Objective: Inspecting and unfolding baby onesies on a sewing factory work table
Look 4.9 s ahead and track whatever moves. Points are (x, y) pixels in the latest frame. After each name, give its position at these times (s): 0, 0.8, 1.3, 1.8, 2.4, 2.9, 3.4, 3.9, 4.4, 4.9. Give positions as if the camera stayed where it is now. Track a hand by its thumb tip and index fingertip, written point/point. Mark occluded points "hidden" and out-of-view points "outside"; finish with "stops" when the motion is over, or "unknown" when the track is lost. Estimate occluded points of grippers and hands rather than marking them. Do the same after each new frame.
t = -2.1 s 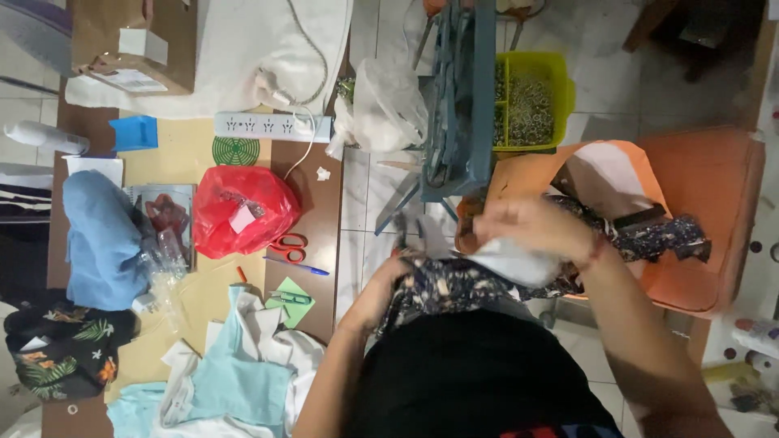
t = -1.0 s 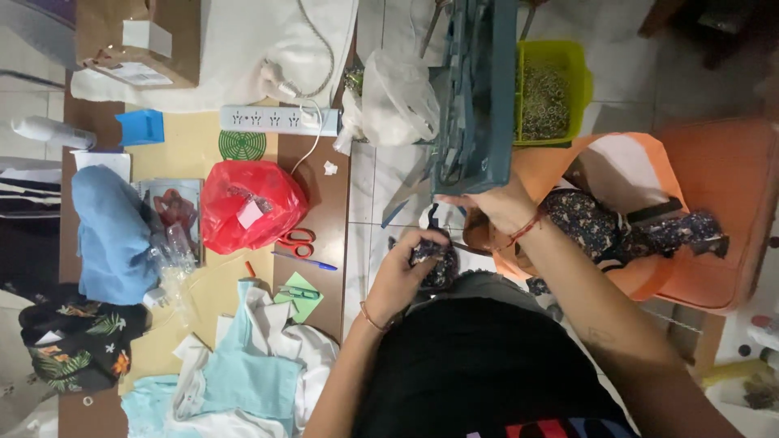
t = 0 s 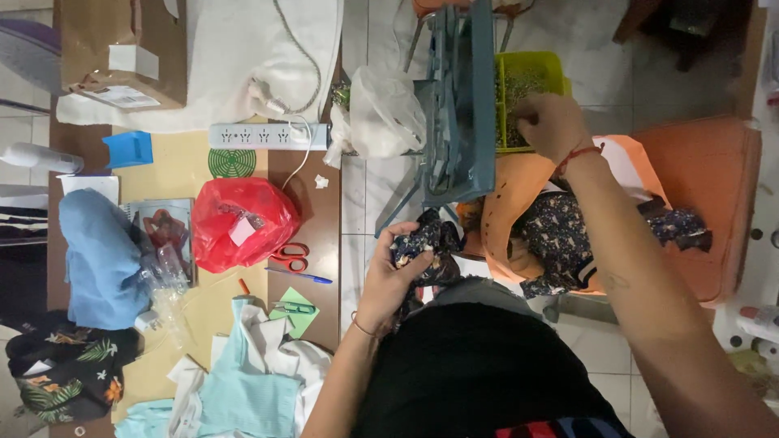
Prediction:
navy floral baby onesie with white lining: (426, 249) (425, 252) (419, 248) (416, 251) (413, 254) (417, 251) (417, 256) (430, 236) (432, 225) (427, 215)
left hand: (422, 250)/(408, 227) (426, 250)/(414, 231) (422, 249)/(413, 231) (413, 245)/(404, 229) (413, 246)/(404, 232) (415, 242)/(405, 228) (419, 242)/(409, 226) (435, 229)/(436, 223) (424, 206)/(427, 207) (424, 202)/(425, 203)
right hand: (517, 117)/(517, 115) (509, 124)/(516, 119) (523, 121)/(523, 119) (521, 128)/(518, 129) (439, 197)/(444, 184) (442, 219)/(440, 212) (434, 240)/(428, 242) (445, 213)/(442, 214) (434, 189)/(438, 175) (446, 187)/(452, 179)

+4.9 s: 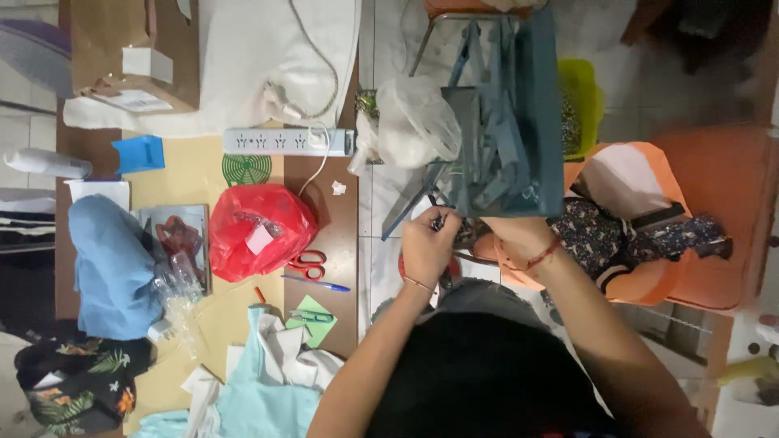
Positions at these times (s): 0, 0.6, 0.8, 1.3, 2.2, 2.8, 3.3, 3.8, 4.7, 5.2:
navy floral baby onesie with white lining: (458, 227) (455, 223) (457, 224) (458, 230) (488, 286) (465, 291) (461, 276) (471, 272) (459, 283) (442, 284)
left hand: (456, 214)/(456, 215) (453, 214)/(453, 218) (455, 215)/(456, 218) (453, 223)/(454, 219) (517, 299)/(515, 298) (491, 289)/(488, 280) (485, 282)/(480, 271) (493, 279)/(490, 268) (440, 271)/(463, 248) (423, 310)/(426, 252)
right hand: (477, 199)/(481, 190) (476, 235)/(479, 235) (486, 240)/(487, 243) (503, 222)/(509, 205) (523, 101)/(526, 99) (523, 92)/(528, 101) (497, 189)/(498, 191) (485, 221)/(477, 196) (537, 161)/(539, 154) (467, 208)/(473, 189)

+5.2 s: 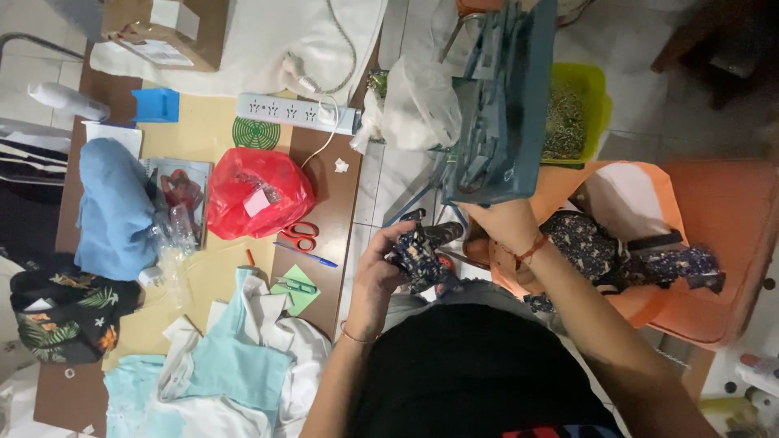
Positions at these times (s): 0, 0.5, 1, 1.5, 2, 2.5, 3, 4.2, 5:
navy floral baby onesie with white lining: (420, 257) (393, 239) (285, 372) outside (217, 406) outside (184, 398) (190, 396) (230, 378)
left hand: (397, 277)/(410, 225) (393, 272)/(383, 252) outside outside outside outside (182, 404)/(171, 387) outside (216, 352)/(202, 351)
right hand: (457, 188)/(466, 171) (461, 240)/(464, 234) (373, 289)/(355, 288) (187, 362)/(174, 339) (268, 359)/(272, 341) (209, 337)/(224, 327) (215, 303)/(234, 300) (226, 408)/(235, 403) (238, 334)/(240, 328)

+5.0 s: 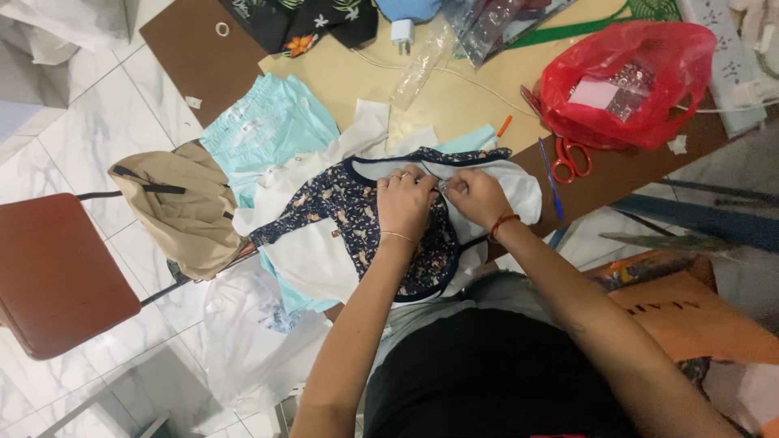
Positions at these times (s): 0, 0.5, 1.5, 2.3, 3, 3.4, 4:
left hand: (436, 195)/(432, 184) (435, 195)/(431, 186) (350, 162)/(328, 165) (434, 199)/(434, 193) (438, 199)/(436, 191) (433, 201)/(427, 202) (437, 198)/(438, 191)
right hand: (448, 192)/(450, 187) (442, 194)/(439, 185) (436, 193)/(437, 183) (457, 178)/(461, 165) (447, 193)/(455, 192) (448, 189)/(445, 189) (442, 192)/(443, 182)

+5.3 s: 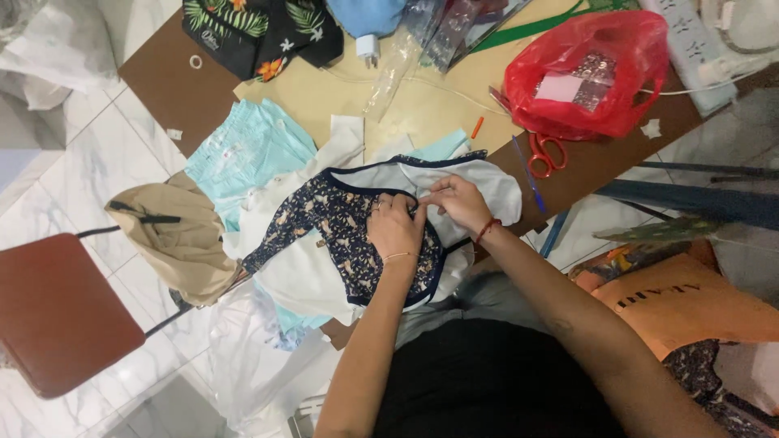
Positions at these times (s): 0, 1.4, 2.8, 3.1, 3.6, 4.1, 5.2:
navy floral baby onesie with white lining: (392, 224) outside outside outside outside (687, 419) (382, 237)
left hand: (426, 205)/(410, 205) outside outside outside outside outside (449, 268)/(426, 249)
right hand: (429, 195)/(431, 190) outside outside outside outside (662, 354)/(677, 355) (426, 203)/(420, 198)

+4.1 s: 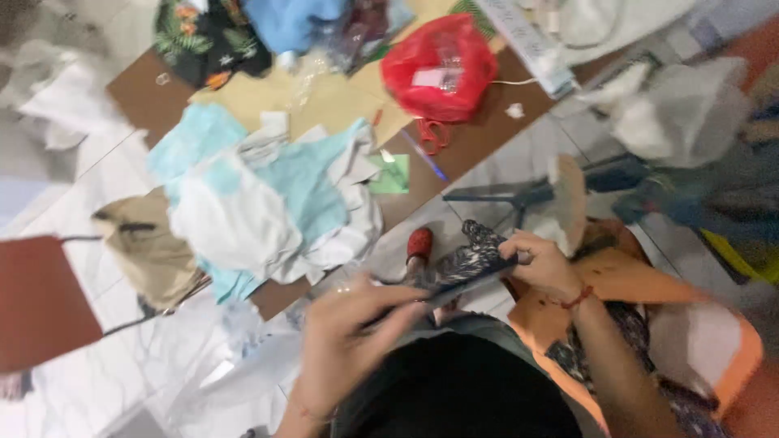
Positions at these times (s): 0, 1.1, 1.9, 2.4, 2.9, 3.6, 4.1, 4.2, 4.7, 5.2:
navy floral baby onesie with white lining: (460, 268) (280, 189) (298, 190) (299, 189) (306, 194) (298, 185) (296, 181) (293, 179) (276, 178) (262, 160)
left hand: (419, 306)/(425, 296) (322, 200)/(312, 194) (307, 174)/(298, 166) (303, 164)/(298, 170) (305, 166)/(299, 173) (296, 161)/(305, 164) (288, 152)/(292, 156) (261, 134)/(266, 131) (237, 142)/(219, 137) (216, 140)/(183, 96)
right hand: (500, 266)/(508, 262) (320, 163)/(318, 161) (316, 173)/(315, 165) (307, 178)/(310, 167) (315, 179)/(315, 169) (307, 165)/(306, 157) (307, 168)/(310, 163) (308, 166)/(313, 163) (313, 153)/(314, 123) (354, 79)/(352, 59)

